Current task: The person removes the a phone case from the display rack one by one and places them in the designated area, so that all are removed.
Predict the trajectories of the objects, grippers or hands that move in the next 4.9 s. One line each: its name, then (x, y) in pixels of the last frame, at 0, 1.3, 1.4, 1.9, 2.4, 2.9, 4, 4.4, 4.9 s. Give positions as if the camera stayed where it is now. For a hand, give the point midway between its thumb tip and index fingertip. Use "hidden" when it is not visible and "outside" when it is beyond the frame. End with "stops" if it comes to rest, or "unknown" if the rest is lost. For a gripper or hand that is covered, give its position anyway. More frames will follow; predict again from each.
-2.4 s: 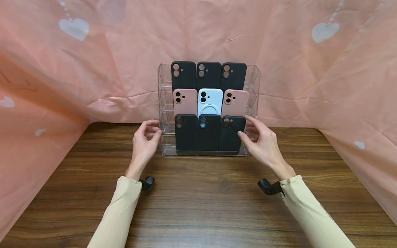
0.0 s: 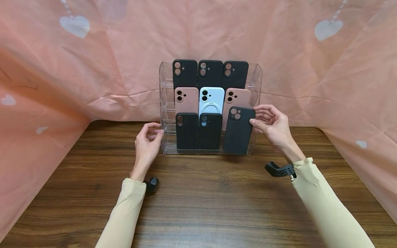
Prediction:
black phone case with square camera cutout: (239, 131) (223, 160) (221, 162) (209, 170) (198, 175) (196, 177) (187, 181) stops
right hand: (255, 115) (236, 139) (233, 141) (219, 148) (208, 154) (203, 160) (195, 165) (196, 166) (203, 161)

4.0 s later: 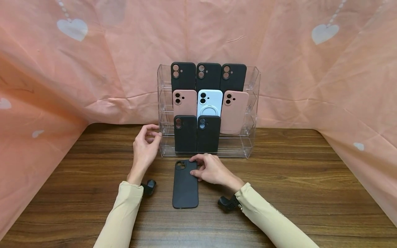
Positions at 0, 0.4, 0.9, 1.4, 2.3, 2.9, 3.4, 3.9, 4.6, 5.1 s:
black phone case with oval camera cutout: (208, 134) (208, 134) (208, 134) (208, 134) (208, 134) (208, 134) (209, 135) (210, 132) (215, 134) (217, 141)
right hand: (193, 168) (195, 168) (201, 164) (212, 150) (226, 129) (223, 126) (223, 126) (224, 123) (231, 124) (233, 131)

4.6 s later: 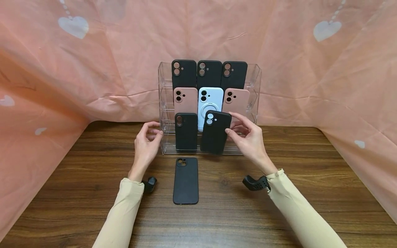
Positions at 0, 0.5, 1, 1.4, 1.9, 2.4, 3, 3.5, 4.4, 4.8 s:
black phone case with oval camera cutout: (216, 132) (218, 139) (219, 148) (218, 162) (217, 169) (214, 173) (213, 179) stops
right hand: (231, 122) (234, 128) (235, 136) (231, 146) (229, 152) (225, 156) (222, 163) (221, 164) (219, 166) (219, 168)

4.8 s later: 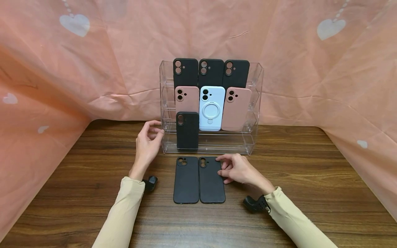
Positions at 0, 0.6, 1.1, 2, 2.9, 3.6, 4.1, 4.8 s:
right hand: (220, 167) (224, 154) (223, 138) (212, 127) (203, 122) (200, 120) (201, 123) (208, 123)

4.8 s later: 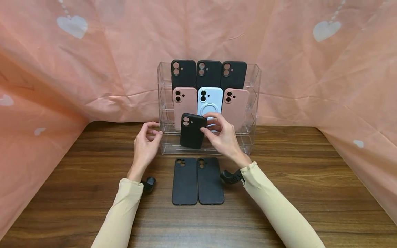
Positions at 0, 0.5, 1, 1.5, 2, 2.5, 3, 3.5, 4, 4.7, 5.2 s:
black phone case with oval camera cutout: (193, 131) (201, 136) (211, 140) (221, 146) (231, 152) (237, 161) (239, 171) (236, 175) (235, 179) stops
right hand: (206, 124) (216, 127) (227, 129) (237, 134) (246, 140) (252, 147) (251, 154) (246, 160) (243, 167) stops

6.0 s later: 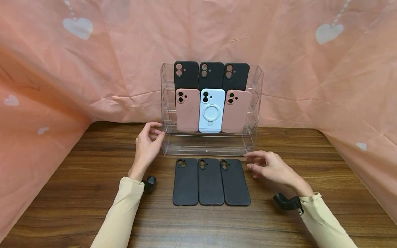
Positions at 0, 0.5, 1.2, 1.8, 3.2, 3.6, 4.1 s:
right hand: (249, 162) (256, 141) (258, 112) (254, 102) (253, 103) (253, 104) (259, 98)

